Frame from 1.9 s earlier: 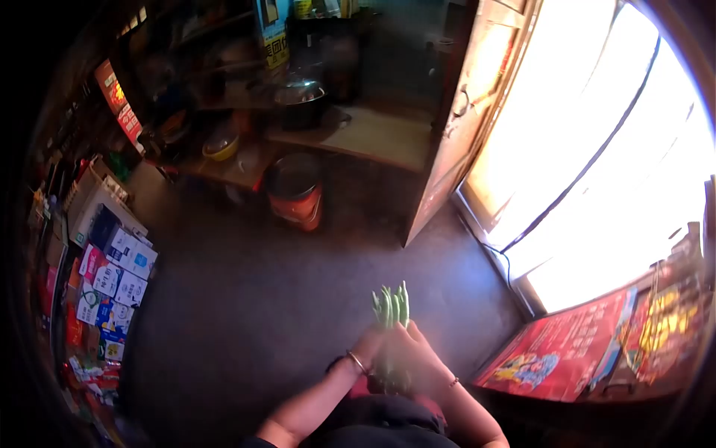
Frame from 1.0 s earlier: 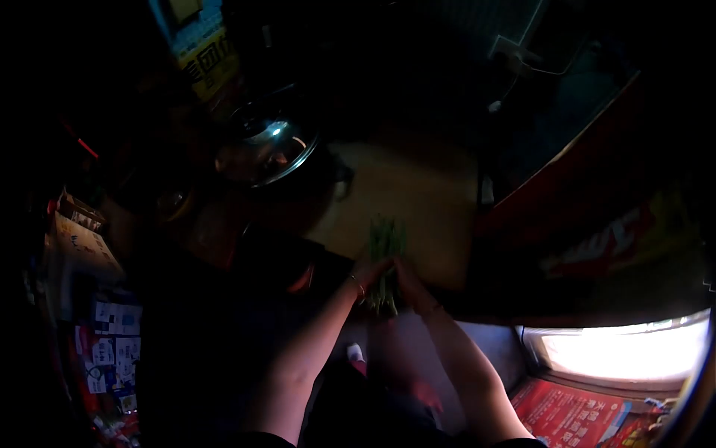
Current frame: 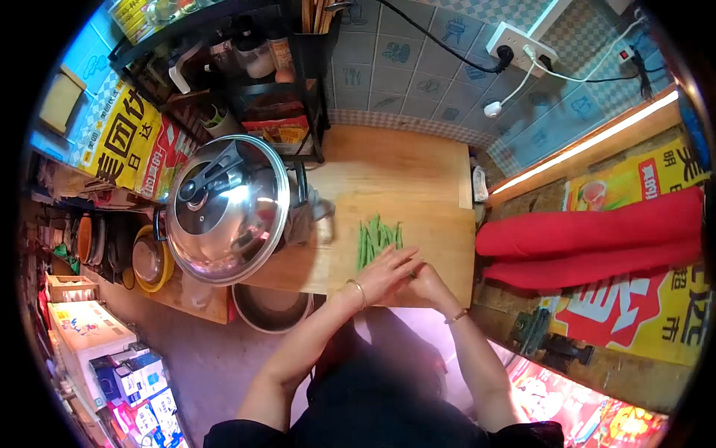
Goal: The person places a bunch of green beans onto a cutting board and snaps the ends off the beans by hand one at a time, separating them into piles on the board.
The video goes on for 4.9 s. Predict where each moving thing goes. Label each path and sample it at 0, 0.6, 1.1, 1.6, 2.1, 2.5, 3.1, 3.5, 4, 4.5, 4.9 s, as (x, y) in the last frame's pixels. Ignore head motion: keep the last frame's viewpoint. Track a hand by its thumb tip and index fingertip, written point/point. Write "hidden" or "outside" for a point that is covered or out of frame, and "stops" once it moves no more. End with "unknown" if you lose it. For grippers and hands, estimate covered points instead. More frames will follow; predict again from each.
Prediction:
single green bean: hidden (382, 282) (343, 288) (366, 288) (305, 277) (315, 287) (324, 298) (328, 278) (350, 264) (371, 249) (360, 259)
single green bean: hidden hidden hidden hidden hidden hidden hidden hidden hidden (441, 254) (412, 251)
left hand: (402, 275)/(416, 254) (377, 285)/(383, 276) (365, 297)/(368, 287) (370, 295)/(370, 286) (264, 258)/(266, 249) (278, 263)/(282, 251) (359, 313)/(364, 303) (290, 256)/(298, 248) (359, 264)/(353, 260) (372, 254)/(369, 244) (401, 266)/(403, 247)
right hand: (402, 273)/(400, 265) (388, 282)/(383, 276) (384, 294)/(379, 290) (380, 291)/(379, 290) (410, 300)/(407, 298) (364, 307)/(360, 300) (376, 310)/(375, 305) (386, 310)/(387, 308) (423, 276)/(418, 279) (434, 273)/(438, 272) (407, 282)/(410, 280)

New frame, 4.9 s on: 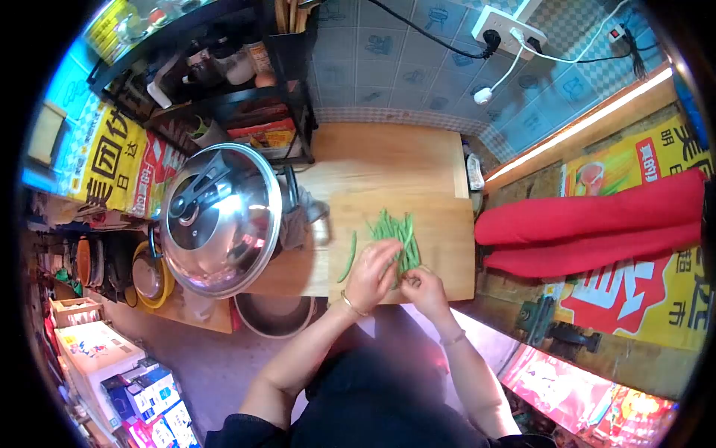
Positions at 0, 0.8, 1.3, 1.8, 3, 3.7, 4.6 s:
single green bean: (406, 246) (369, 305) (379, 312) (343, 302) (355, 322) (391, 287) (363, 250)
left hand: (395, 264)/(396, 244) (363, 310)/(367, 299) (375, 317)/(379, 310) (285, 276)/(288, 265) (384, 312)/(383, 307) (388, 281)/(389, 284) (351, 255)/(345, 246)
right hand: (403, 280)/(405, 277) (396, 306)/(385, 304) (386, 306)/(382, 308) (419, 296)/(411, 283) (390, 309)/(391, 311) (401, 294)/(399, 292) (431, 249)/(435, 249)

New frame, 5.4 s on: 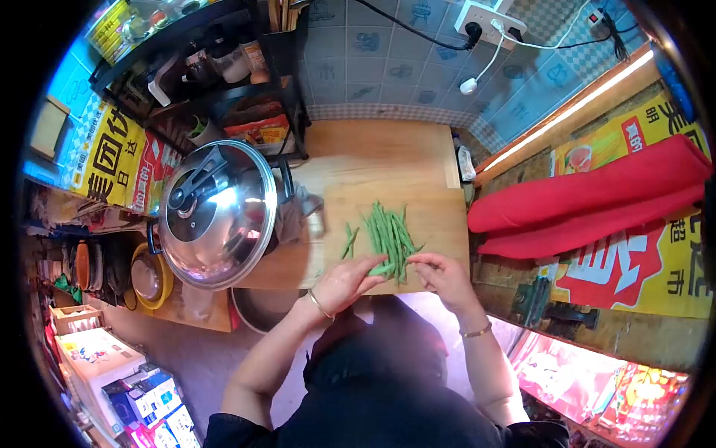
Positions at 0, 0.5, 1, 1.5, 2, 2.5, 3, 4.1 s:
single green bean: (381, 269) (306, 257) (322, 300) (324, 302) (329, 289) (293, 273) (300, 269) (299, 246)
left hand: (380, 281)/(381, 258) (269, 225)/(287, 218) (276, 269)/(325, 267) (358, 302)/(361, 292) (361, 293)/(365, 287) (247, 251)/(257, 243) (247, 248)/(257, 239) (292, 231)/(297, 227)
right hand: (417, 266)/(410, 263) (386, 283)/(377, 284) (382, 288)/(373, 292) (372, 299)/(374, 297) (373, 292)/(368, 295) (389, 295)/(385, 301) (356, 302)/(348, 298) (418, 293)/(415, 298)

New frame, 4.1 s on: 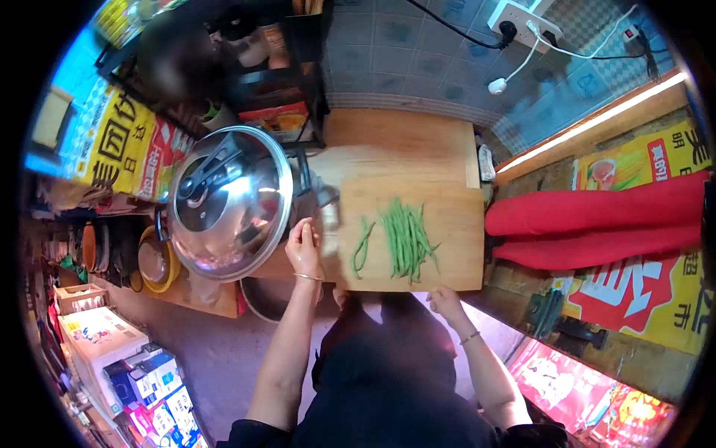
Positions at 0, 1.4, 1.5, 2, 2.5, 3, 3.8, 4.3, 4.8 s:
single green bean: hidden (410, 262) (401, 270) (342, 288) (390, 285) (296, 268) (368, 287) (369, 290) (339, 230)
left hand: (306, 226)/(312, 221) (406, 263)/(413, 257) (400, 276)/(399, 274) (386, 295)/(389, 284) (386, 293)/(390, 282) (229, 247)/(237, 231) (353, 279)/(360, 264) (359, 273)/(364, 271) (342, 206)/(343, 208)
right hand: (430, 294)/(428, 299) (430, 262)/(428, 251) (420, 272)/(417, 263) (407, 294)/(403, 287) (399, 290)/(398, 288) (440, 288)/(435, 291) (390, 299)/(388, 296) (387, 297)/(387, 297) (463, 301)/(457, 300)

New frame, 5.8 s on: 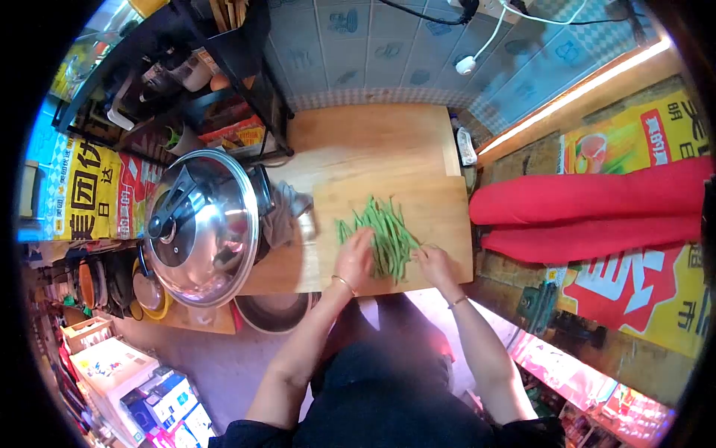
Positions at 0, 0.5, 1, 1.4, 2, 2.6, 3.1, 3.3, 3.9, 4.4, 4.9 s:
single green bean: (403, 232) (364, 280) (336, 304) (363, 294) (327, 281) (339, 280) (365, 276) (374, 271) (378, 295) (393, 307) (333, 338)
left hand: (365, 247)/(362, 227) (395, 289)/(409, 280) (370, 308)/(380, 296) (364, 295)/(373, 286) (279, 260)/(290, 243) (315, 272)/(302, 249) (382, 317)/(390, 313) (374, 312)/(376, 308) (351, 317)/(364, 302) (388, 312)/(386, 305) (370, 332)/(372, 327)
right hand: (418, 250)/(418, 254) (429, 295)/(427, 289) (398, 311)/(397, 305) (388, 315)/(383, 319) (378, 315)/(365, 311) (397, 311)/(391, 309) (402, 307)/(398, 314) (399, 308)/(396, 315) (402, 313)/(402, 320) (399, 303)/(390, 308) (380, 332)/(381, 328)

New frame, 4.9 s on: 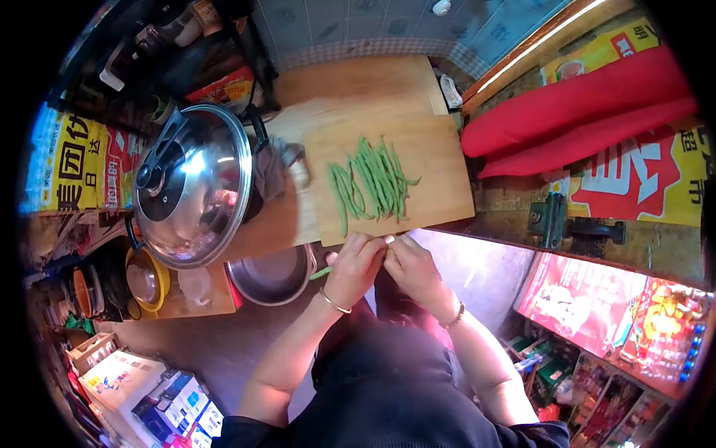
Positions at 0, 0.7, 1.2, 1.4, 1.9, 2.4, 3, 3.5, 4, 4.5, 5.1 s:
bunch of green beans: (381, 179) (381, 179) (381, 179) (381, 179) (374, 165) (408, 158) stops
single green bean: (339, 265) (357, 266) (347, 256) (330, 224) (331, 181) hidden hidden hidden hidden hidden hidden
single green bean: hidden hidden hidden hidden hidden hidden (403, 163) (390, 165) (339, 197) (375, 200) (320, 183)
left hand: (380, 254)/(381, 245) (319, 245)/(321, 244) (318, 234)/(320, 230) (309, 194)/(311, 193) (358, 187)/(335, 166) (355, 188)/(334, 167) (402, 161)/(408, 158) (384, 184)/(382, 167) (390, 197)/(388, 183) (371, 191)/(365, 179) (251, 165)/(262, 151)
right hand: (390, 252)/(391, 248) (435, 275)/(429, 273) (436, 210)/(432, 208) (433, 216)/(430, 213) (365, 188)/(361, 178) (408, 174)/(403, 163) (415, 169)/(409, 163) (415, 150)/(408, 144) (402, 188)/(404, 184) (398, 204)/(398, 204) (410, 195)/(401, 192)

